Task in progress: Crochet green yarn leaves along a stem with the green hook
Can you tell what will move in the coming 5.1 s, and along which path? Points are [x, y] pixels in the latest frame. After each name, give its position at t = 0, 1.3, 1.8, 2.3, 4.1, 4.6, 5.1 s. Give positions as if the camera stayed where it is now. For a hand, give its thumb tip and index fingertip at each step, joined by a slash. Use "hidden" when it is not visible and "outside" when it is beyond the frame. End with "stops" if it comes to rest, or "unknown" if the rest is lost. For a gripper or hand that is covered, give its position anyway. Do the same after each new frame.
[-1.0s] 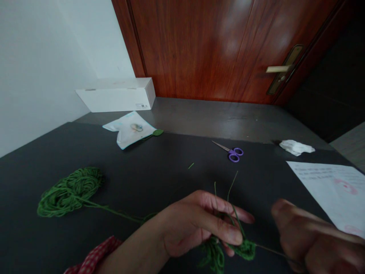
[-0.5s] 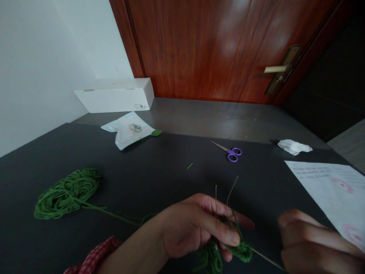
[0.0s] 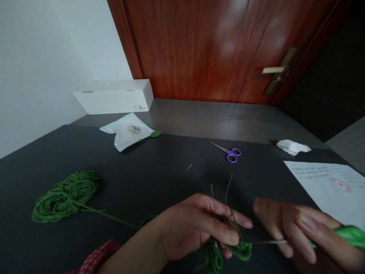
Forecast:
green-handled crochet hook: [325, 240] [262, 237] [286, 245] [319, 256] hidden [303, 229] [279, 228]
green crochet leaf on wire stem: [242, 250] [237, 224] [242, 247] [243, 250] [245, 252] [239, 240] [237, 214]
left hand: [241, 240]/[254, 228] [246, 226]/[243, 196] [242, 243]/[256, 222] [243, 243]/[254, 225] [241, 244]/[256, 226] [240, 234]/[250, 216] [243, 213]/[241, 199]
right hand: [303, 220]/[307, 271] [288, 271]/[267, 250] unknown

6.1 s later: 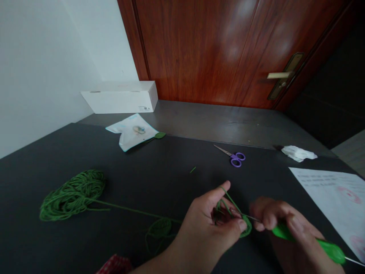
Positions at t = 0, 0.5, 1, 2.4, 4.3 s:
green-handled crochet hook: [302, 240] [255, 232] [248, 218] [308, 232] [318, 254]
green crochet leaf on wire stem: [246, 227] [244, 234] [242, 228] [255, 246] [252, 242]
left hand: [252, 225]/[232, 184] [256, 227]/[246, 203] [244, 226]/[238, 191] [265, 244]/[257, 219] [254, 243]/[259, 225]
right hand: [290, 219]/[269, 230] [254, 257]/[249, 254] [252, 243]/[247, 242] [289, 209]/[298, 253] [318, 235]/[304, 270]

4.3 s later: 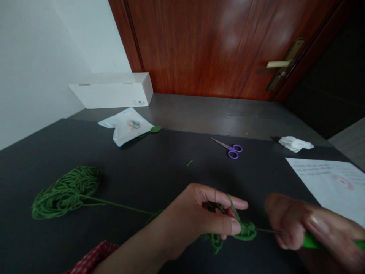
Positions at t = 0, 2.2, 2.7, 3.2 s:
green-handled crochet hook: [311, 241] hidden hidden [327, 266]
green crochet leaf on wire stem: [246, 231] [236, 226] [242, 252] [243, 260]
left hand: [248, 232]/[253, 214] [245, 231]/[240, 187] [239, 253]/[256, 224] [240, 256]/[258, 233]

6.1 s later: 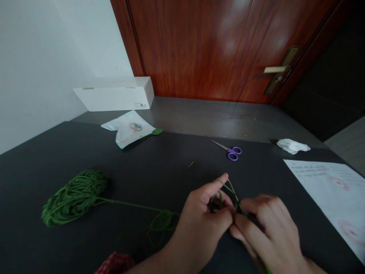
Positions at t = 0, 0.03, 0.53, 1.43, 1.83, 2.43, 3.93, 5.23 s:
green-handled crochet hook: [246, 216] [247, 217] [262, 222] [301, 234] [252, 219] [275, 234] [281, 225] [270, 143]
green crochet leaf on wire stem: [235, 215] [235, 215] [242, 237] [233, 208] [240, 214] [237, 212] [237, 206] [180, 107]
left hand: [238, 212]/[232, 175] [241, 214]/[234, 178] [240, 238]/[252, 206] [240, 207]/[231, 175] [248, 214]/[237, 179] [242, 211]/[228, 175] [243, 212]/[229, 174] [166, 100]/[166, 76]

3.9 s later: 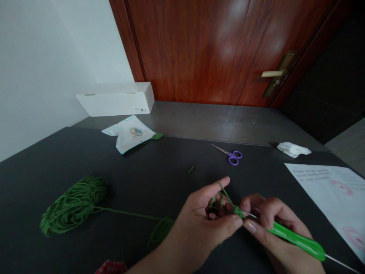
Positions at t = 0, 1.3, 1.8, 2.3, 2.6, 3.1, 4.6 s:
green-handled crochet hook: [285, 234] [270, 154] [269, 179] [270, 155] hidden hidden hidden
green crochet leaf on wire stem: [239, 214] [180, 116] [186, 125] [182, 126] [185, 132] [204, 136] [261, 115]
left hand: [245, 220]/[230, 180] [166, 110]/[166, 85] [174, 112]/[170, 84] [174, 120]/[168, 78] [151, 130]/[159, 95] [109, 108]/[110, 89] [116, 125]/[115, 119]
right hand: [247, 223]/[266, 232] [199, 114]/[223, 138] [201, 130]/[225, 153] [200, 122]/[224, 141] [212, 119]/[237, 145] [230, 120]/[261, 146] unknown

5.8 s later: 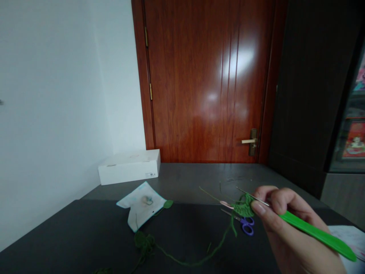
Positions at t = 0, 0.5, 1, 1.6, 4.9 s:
green-handled crochet hook: [305, 228] [302, 229] [302, 232] [278, 235] hidden
green crochet leaf on wire stem: [244, 207] [241, 210] [241, 216] [227, 228] [224, 236]
right hand: [257, 203]/[278, 216] [252, 205]/[273, 218] [254, 211]/[274, 226] [237, 223]/[254, 231] unknown

